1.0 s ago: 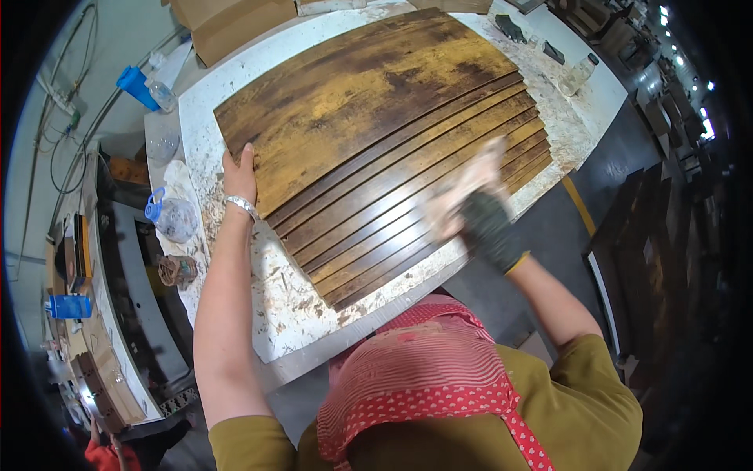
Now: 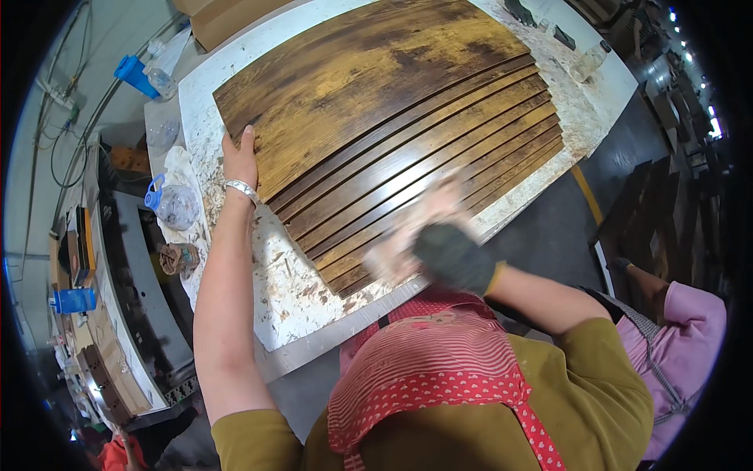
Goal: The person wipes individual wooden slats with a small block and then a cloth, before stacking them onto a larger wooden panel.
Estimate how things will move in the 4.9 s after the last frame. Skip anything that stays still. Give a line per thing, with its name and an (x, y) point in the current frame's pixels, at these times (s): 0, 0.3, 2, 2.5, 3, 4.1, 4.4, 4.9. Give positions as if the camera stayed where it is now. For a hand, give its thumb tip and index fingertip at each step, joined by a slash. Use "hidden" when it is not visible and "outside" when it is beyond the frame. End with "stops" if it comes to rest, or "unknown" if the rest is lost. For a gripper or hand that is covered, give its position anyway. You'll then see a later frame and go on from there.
stained pinkish-white cloth: (416, 226) (495, 179) (585, 130) (497, 176) (512, 175) (576, 103) stops
left hand: (251, 125)/(229, 127) (244, 128)/(222, 132) (234, 132)/(225, 130) (220, 145)/(206, 148) (220, 147)/(207, 149) (230, 137)/(216, 140) (244, 135)/(227, 138) (189, 281)/(188, 272)
right hand: (426, 261)/(415, 247) (492, 223)/(485, 202) (591, 151)/(583, 137) (492, 218)/(480, 203) (503, 209)/(496, 201) (583, 113)/(589, 98) (532, 112)/(531, 102) (232, 276)/(214, 259)

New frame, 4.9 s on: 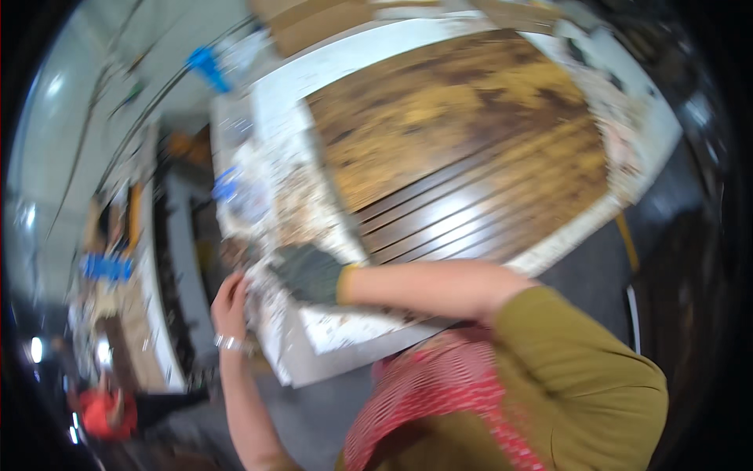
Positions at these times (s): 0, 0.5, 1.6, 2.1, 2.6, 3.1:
small grey-white block: (264, 274) (485, 239) (535, 249) (548, 242) (566, 229) (581, 211)
left hand: (243, 284)/(242, 276) (280, 205)/(278, 188) (371, 175)/(371, 143) (371, 177)/(362, 147) unknown
right hand: (290, 286)/(273, 267) (488, 252)/(487, 239) (548, 256)/(542, 240) (560, 250)/(552, 236) (580, 236)/(572, 218) (591, 219)/(587, 201)

